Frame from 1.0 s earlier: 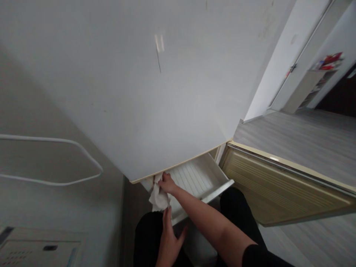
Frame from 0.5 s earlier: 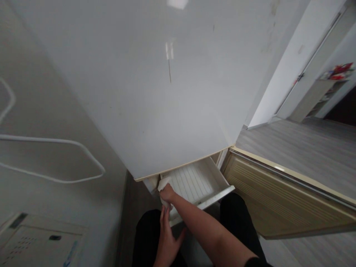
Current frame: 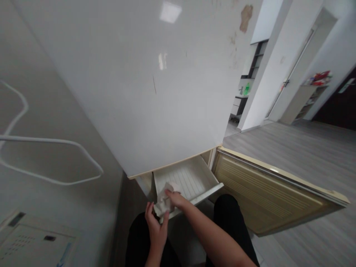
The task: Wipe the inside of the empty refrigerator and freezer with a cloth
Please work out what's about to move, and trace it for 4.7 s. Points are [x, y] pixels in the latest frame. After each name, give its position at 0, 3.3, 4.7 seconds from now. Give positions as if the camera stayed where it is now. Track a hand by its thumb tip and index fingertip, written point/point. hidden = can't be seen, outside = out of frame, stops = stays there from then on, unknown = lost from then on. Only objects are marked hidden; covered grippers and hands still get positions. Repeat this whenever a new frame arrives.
white cleaning cloth: [165, 199] [206, 186] [219, 185]
left hand: [166, 211]/[153, 203] [169, 219]/[165, 210] [200, 204]/[201, 192]
right hand: [164, 192]/[164, 198] [209, 187]/[210, 188] [220, 189]/[219, 187]

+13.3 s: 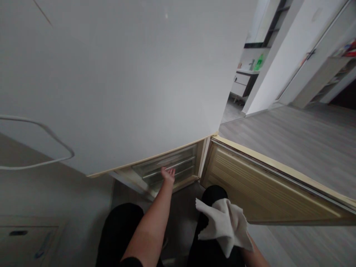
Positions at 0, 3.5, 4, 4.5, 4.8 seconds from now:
white cleaning cloth: hidden [218, 193] [181, 179] [160, 183] [182, 175]
white ribbed freezer drawer: [170, 175] [173, 187] [174, 188] [179, 187] [177, 189]
left hand: [164, 165]/[167, 165] [164, 229]/[162, 212] [172, 217]/[172, 212] stops

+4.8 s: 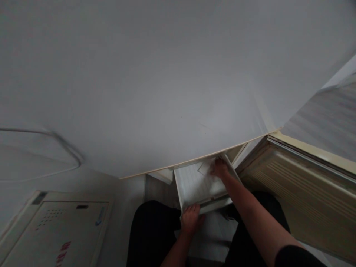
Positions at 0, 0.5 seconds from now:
white cleaning cloth: [209, 169] [186, 178]
right hand: [207, 172]/[214, 161] [186, 197]/[183, 182]

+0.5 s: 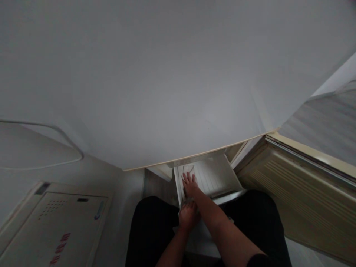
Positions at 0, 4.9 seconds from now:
white cleaning cloth: [186, 175] [223, 193]
white ribbed freezer drawer: [208, 180] [198, 183]
left hand: [199, 211]/[199, 205] [205, 237]/[204, 219]
right hand: [186, 193]/[183, 179] [228, 199]/[228, 186]

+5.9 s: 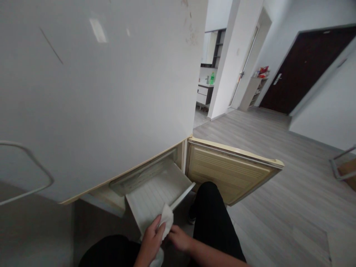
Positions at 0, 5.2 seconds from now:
white cleaning cloth: [166, 220] [186, 188]
left hand: [166, 222]/[165, 216] [167, 208]/[175, 205]
right hand: [164, 238]/[159, 236] [186, 193]/[182, 194]

